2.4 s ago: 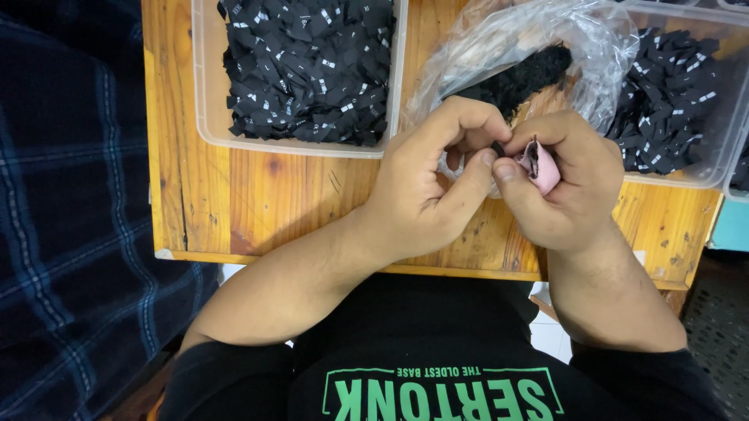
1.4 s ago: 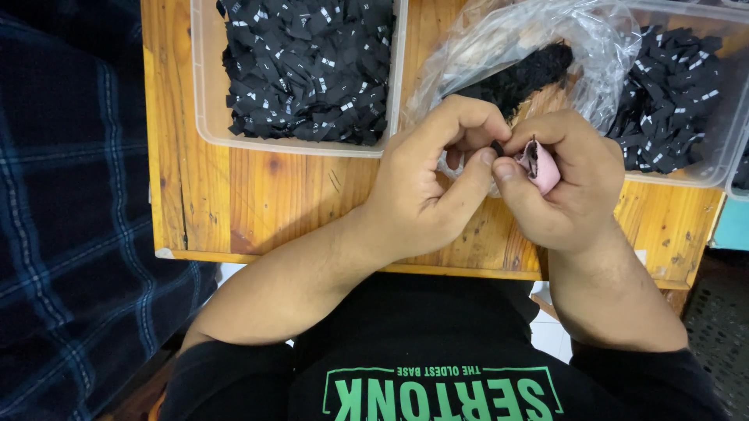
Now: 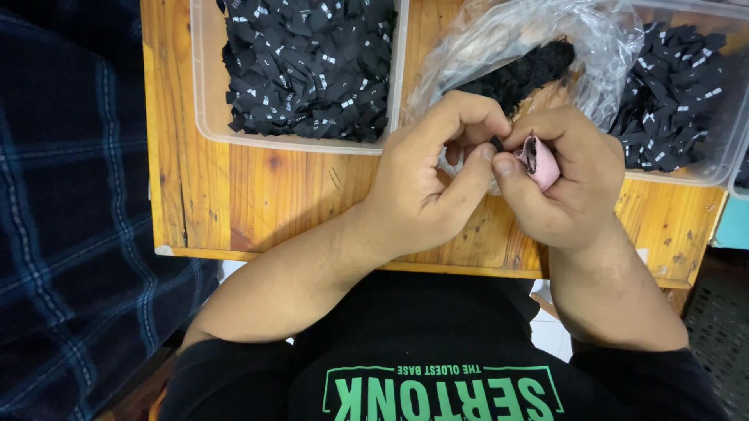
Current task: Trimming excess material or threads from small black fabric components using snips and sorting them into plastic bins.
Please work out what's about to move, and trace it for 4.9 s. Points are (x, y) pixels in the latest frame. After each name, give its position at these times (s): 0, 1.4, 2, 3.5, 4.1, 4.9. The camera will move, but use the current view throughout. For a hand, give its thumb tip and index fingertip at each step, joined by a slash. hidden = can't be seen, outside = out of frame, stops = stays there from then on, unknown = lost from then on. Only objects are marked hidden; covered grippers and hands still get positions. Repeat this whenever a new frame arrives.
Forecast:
pink-handled thread snips: (540, 161) (555, 163) (563, 163) (572, 162) stops
small black fabric label: (496, 144) (507, 148) (510, 150) (517, 154) stops
left hand: (491, 146)/(506, 136) (500, 151)/(512, 136) (501, 155)/(515, 139) (505, 156)/(515, 146) (508, 160)/(518, 154) (510, 162)/(518, 152)
right hand: (503, 150)/(510, 143) (515, 148)/(523, 144) (520, 147)/(528, 142) (527, 145)/(534, 143) stops

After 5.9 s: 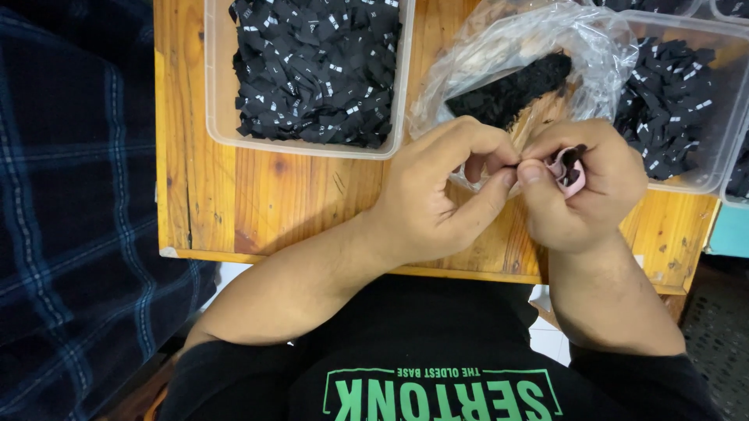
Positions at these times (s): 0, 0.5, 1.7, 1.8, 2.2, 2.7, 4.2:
pink-handled thread snips: (569, 170) (568, 172) (588, 170) (588, 170) (570, 171) (574, 168) (589, 173)
right hand: (529, 158)/(534, 151) (529, 158)/(534, 154) (546, 154)/(549, 148) (548, 156)/(549, 149) (528, 158)/(536, 149) (532, 154)/(538, 148) (541, 158)/(547, 150)

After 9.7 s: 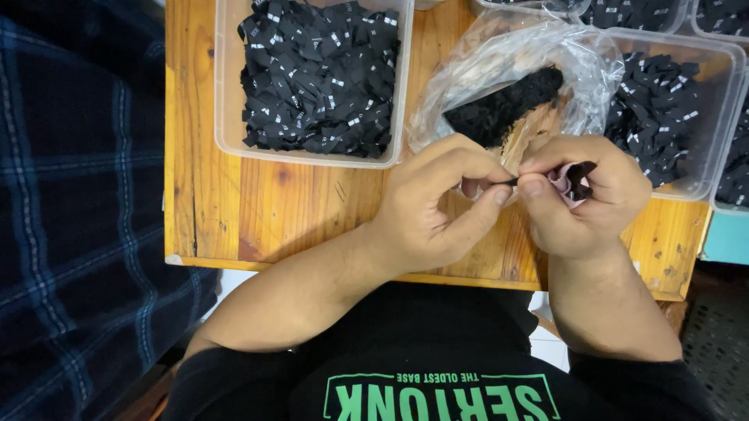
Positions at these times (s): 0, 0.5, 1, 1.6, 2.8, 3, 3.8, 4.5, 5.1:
pink-handled thread snips: (573, 182) (580, 175) (591, 175) (582, 177) (595, 163) (600, 142) (570, 167) (521, 159) (518, 167)
small black fabric label: (511, 182) (521, 179) (518, 178) (522, 168) (526, 162) (530, 143) (508, 153) hidden hidden
left hand: (505, 187)/(508, 184) (503, 189)/(501, 185) (498, 182)/(498, 179) (517, 151)/(528, 136) (507, 188)/(522, 168) (476, 144)/(507, 130) (513, 161)/(508, 151) (476, 131)/(483, 111) (479, 136)/(485, 121)
right hand: (526, 172)/(530, 163) (533, 180)/(536, 150) (534, 170)/(537, 161) (528, 168)/(536, 162) (537, 161)/(536, 152) (545, 145)/(539, 146) (520, 156)/(518, 154) (533, 166)/(494, 168) (512, 175)/(489, 153)

